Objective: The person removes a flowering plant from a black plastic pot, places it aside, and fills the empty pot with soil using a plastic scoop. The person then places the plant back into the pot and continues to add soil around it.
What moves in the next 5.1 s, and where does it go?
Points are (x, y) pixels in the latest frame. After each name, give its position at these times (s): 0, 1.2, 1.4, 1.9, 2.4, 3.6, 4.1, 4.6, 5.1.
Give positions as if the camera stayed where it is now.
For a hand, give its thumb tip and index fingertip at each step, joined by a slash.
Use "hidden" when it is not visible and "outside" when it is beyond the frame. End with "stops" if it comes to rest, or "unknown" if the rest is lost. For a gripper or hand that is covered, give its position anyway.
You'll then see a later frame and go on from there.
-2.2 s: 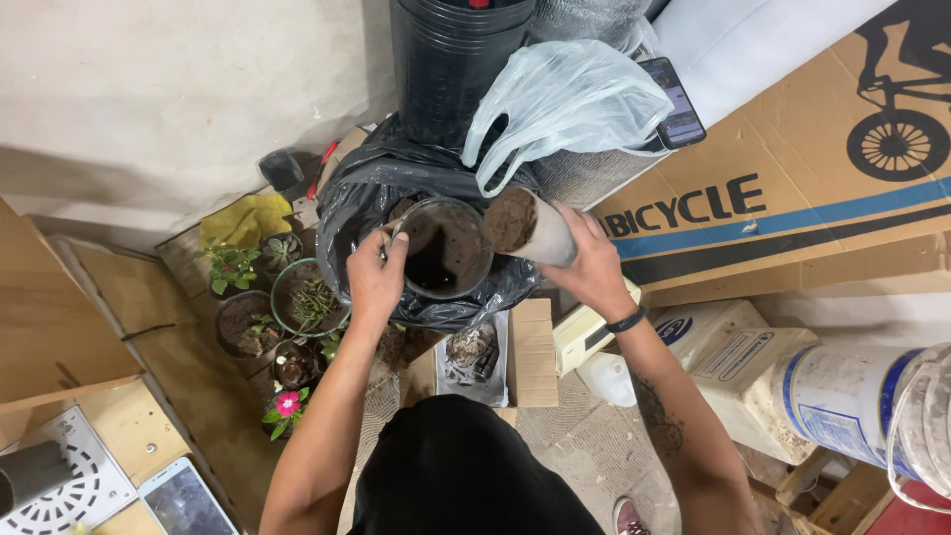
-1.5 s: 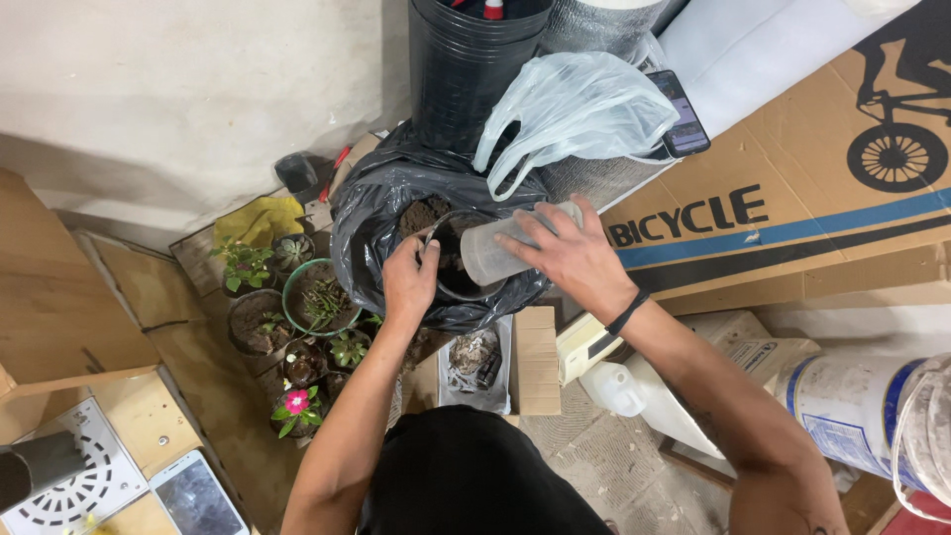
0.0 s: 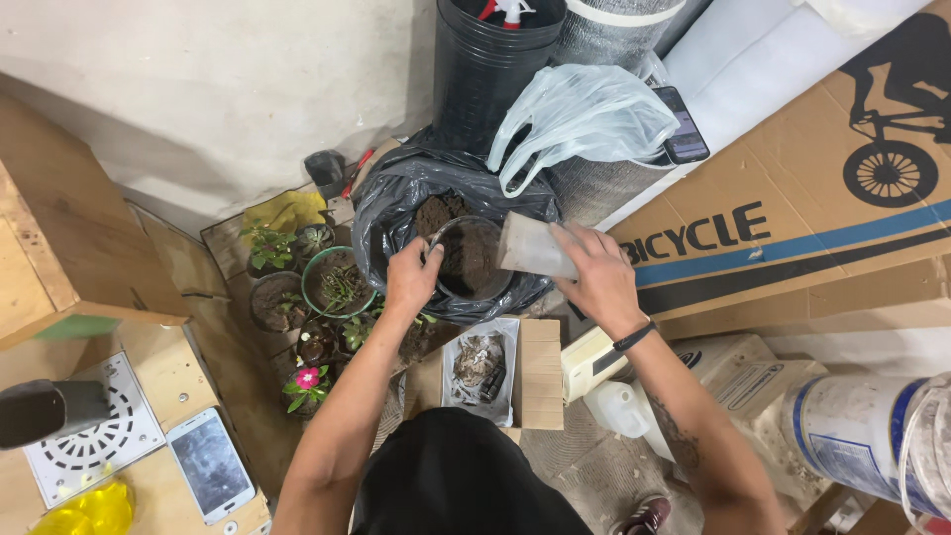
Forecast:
round black plastic pot: (471, 260) (329, 262) (343, 256) (357, 250) (361, 256) (367, 266) (377, 259) (399, 247) (388, 252)
translucent plastic scoop cup: (541, 248) (461, 225) (492, 236) (453, 238) (467, 219) (476, 235) (469, 243) (544, 257) (507, 251)
left hand: (437, 246)/(430, 264) (273, 266)/(274, 294) (286, 259)/(288, 285) (303, 254)/(302, 278) (308, 258)/(308, 284) (315, 265)/(314, 292) (326, 257)/(326, 282) (352, 246)/(348, 267) (339, 253)/(340, 275)
right hand: (559, 276)/(553, 229) (482, 253)/(467, 210) (515, 261)/(497, 219) (476, 266)/(458, 225) (492, 248)/(471, 206) (501, 255)/(476, 217) (492, 270)/(473, 230) (558, 288)/(554, 244) (525, 278)/(516, 236)

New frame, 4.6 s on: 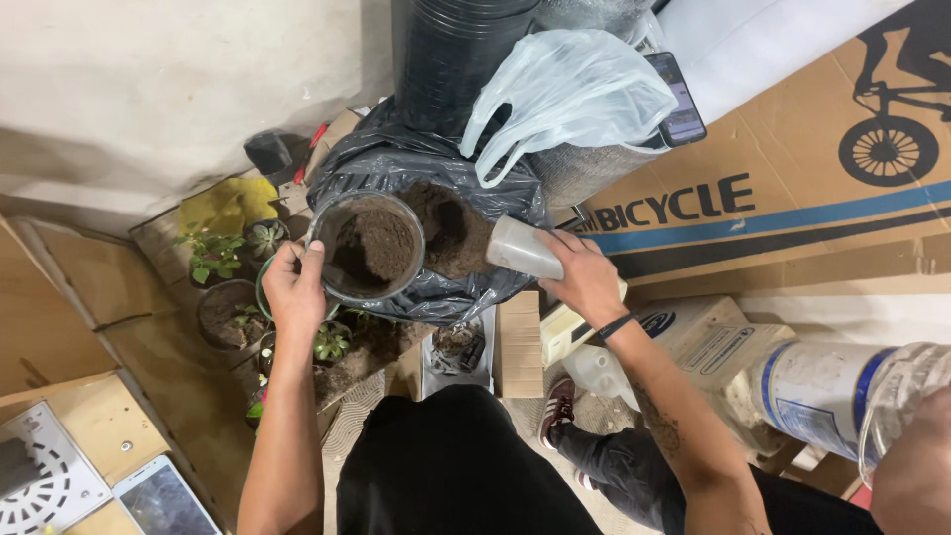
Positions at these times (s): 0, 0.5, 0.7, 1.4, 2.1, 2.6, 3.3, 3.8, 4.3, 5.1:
round black plastic pot: (367, 247) (355, 253) (349, 258) (334, 276) (336, 278) (342, 281) (354, 299) (371, 291) (411, 252) (439, 255)
translucent plastic scoop cup: (528, 250) (487, 241) (471, 236) (454, 234) (442, 235) (440, 230) (443, 227) (462, 240) (514, 229) (469, 252)
left hand: (313, 250)/(312, 274) (299, 258)/(303, 283) (294, 265)/(294, 291) (275, 280)/(277, 306) (277, 276)/(274, 309) (285, 278)/(282, 311) (297, 301)/(298, 330) (316, 294)/(313, 323) (362, 244)/(359, 271) (405, 240)/(400, 260)
right hand: (543, 283)/(538, 235) (506, 269)/(495, 225) (492, 261)/(478, 219) (475, 262)/(467, 215) (470, 261)/(453, 216) (461, 258)/(451, 211) (460, 259)/(457, 206) (464, 276)/(480, 217) (506, 269)/(541, 205) (498, 280)/(475, 247)

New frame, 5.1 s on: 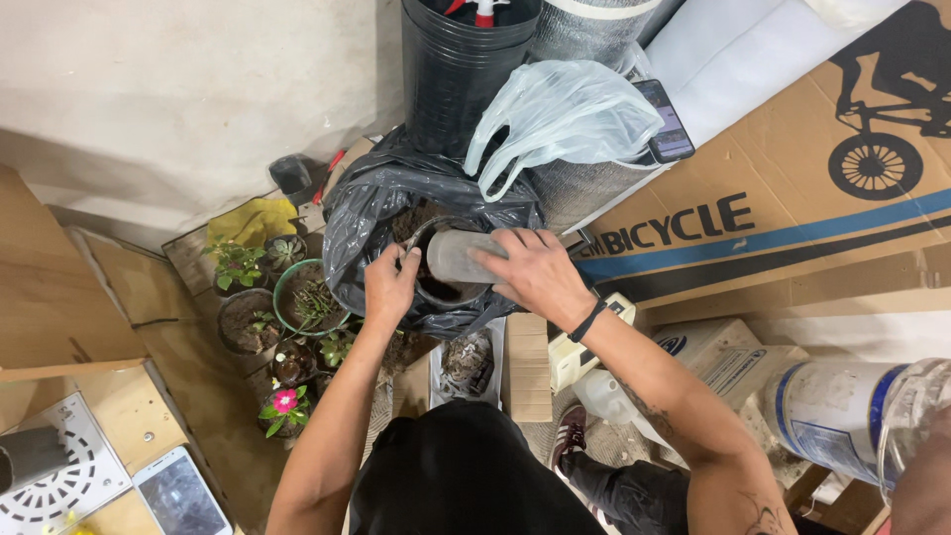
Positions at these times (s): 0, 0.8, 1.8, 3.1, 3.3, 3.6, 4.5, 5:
round black plastic pot: (444, 265) (446, 261) (446, 264) (379, 250) (372, 252) (372, 249) (374, 263) (380, 274)
translucent plastic scoop cup: (471, 257) (476, 256) (485, 267) (511, 273) (493, 270) (466, 263) (450, 250) (466, 248)
left hand: (412, 250)/(408, 269) (413, 249)/(408, 268) (413, 253)/(406, 271) (325, 253)/(318, 277) (318, 255)/(310, 279) (317, 252)/(311, 279) (325, 262)/(317, 290) (328, 269)/(325, 296)
right hand: (499, 284)/(477, 251) (477, 266)/(483, 245) (500, 266)/(508, 243) (521, 306)/(532, 261) (507, 302)/(510, 258) (483, 294)/(480, 249) (463, 283)/(468, 245) (467, 282)/(492, 237)

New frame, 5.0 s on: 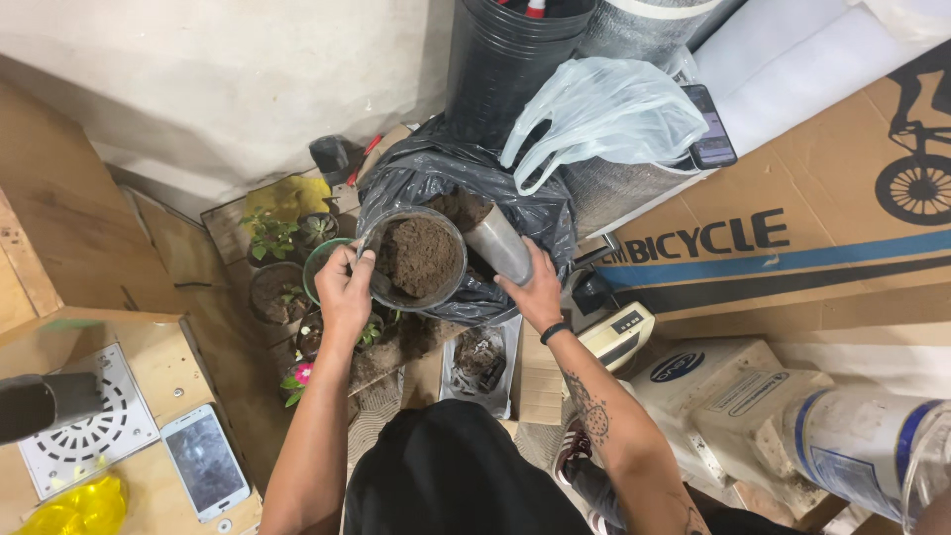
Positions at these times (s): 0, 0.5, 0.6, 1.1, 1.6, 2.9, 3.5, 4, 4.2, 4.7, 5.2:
round black plastic pot: (413, 259) (468, 253) stops
translucent plastic scoop cup: (496, 242) (555, 234) (550, 240) (516, 264) (515, 256) (531, 255) (519, 250) (500, 248) stops
left hand: (364, 249)/(359, 276) (422, 242)/(422, 262) (438, 245)/(432, 264) (445, 247)/(436, 265) (443, 243)/(435, 262) (441, 244)/(434, 263) (438, 243)/(434, 264) (434, 240)/(435, 262) stops
right hand: (495, 276)/(523, 234) (545, 273)/(586, 225) (544, 278)/(580, 228) (539, 292)/(537, 255) (534, 285)/(533, 252) (553, 288)/(551, 254) (532, 283)/(535, 248) (515, 283)/(518, 249) stops

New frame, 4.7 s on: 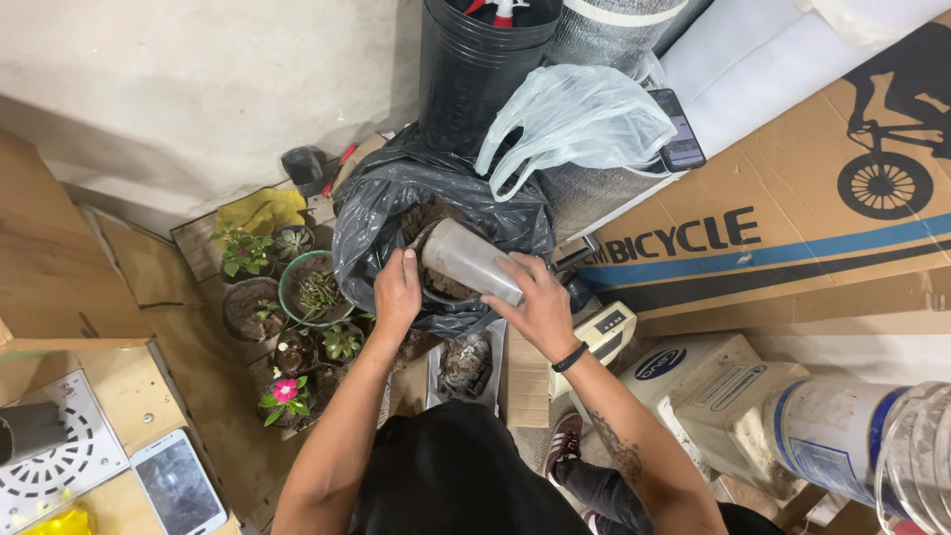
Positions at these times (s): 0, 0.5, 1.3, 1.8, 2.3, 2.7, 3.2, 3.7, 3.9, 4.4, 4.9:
round black plastic pot: (452, 266) (451, 264) (440, 267) (382, 237) (384, 232) (388, 236) (385, 246) (387, 253) (384, 257) (386, 272) (439, 270)
translucent plastic scoop cup: (474, 262) (478, 260) (544, 253) (514, 273) (488, 262) (464, 258) (458, 259) (458, 258) (456, 254) (458, 242) (517, 236)
left hand: (407, 250)/(413, 269) (408, 250)/(411, 271) (398, 261)/(391, 272) (333, 239)/(323, 256) (332, 231)/(322, 250) (339, 233)/(329, 252) (337, 241)/(328, 260) (336, 249)/(328, 268) (334, 255)/(325, 274) (338, 269)/(329, 288) (391, 261)/(388, 277)
right hand: (487, 295)/(497, 258) (492, 298)/(498, 260) (546, 294)/(573, 245) (532, 308)/(532, 265) (512, 293)/(501, 257) (482, 275)/(483, 264) (479, 271)/(486, 267) (469, 285)/(482, 265) (472, 281)/(474, 253) (470, 280)/(483, 230) (511, 273)/(546, 222)

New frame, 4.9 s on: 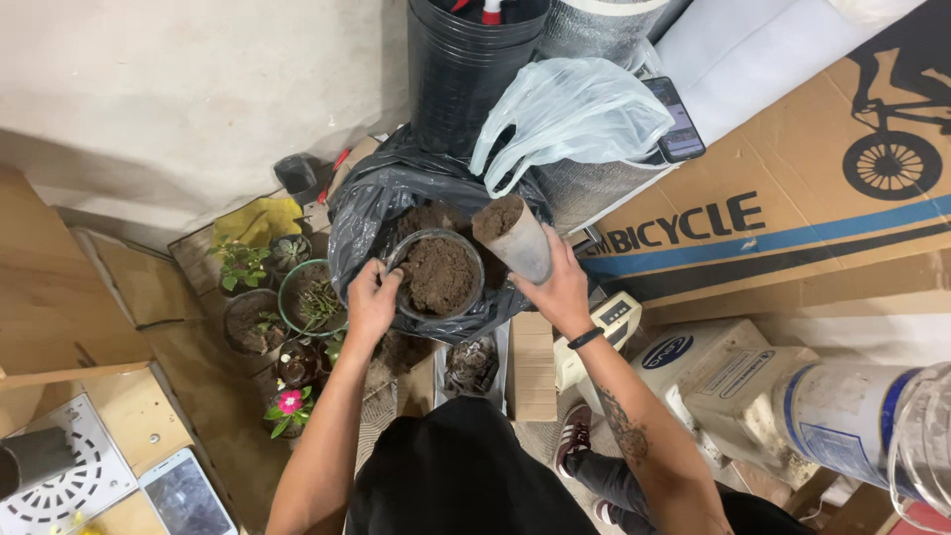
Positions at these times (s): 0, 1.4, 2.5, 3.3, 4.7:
translucent plastic scoop cup: (514, 238) (507, 277) (501, 280) (499, 280) (534, 232)
left hand: (389, 269)/(386, 285) (421, 264)/(412, 277) (421, 264)/(411, 275) (420, 265)/(411, 277) (416, 257)/(409, 268)
right hand: (510, 275)/(543, 222) (534, 305)/(520, 265) (543, 303)/(512, 273) (537, 300)/(509, 266) (506, 255)/(545, 236)

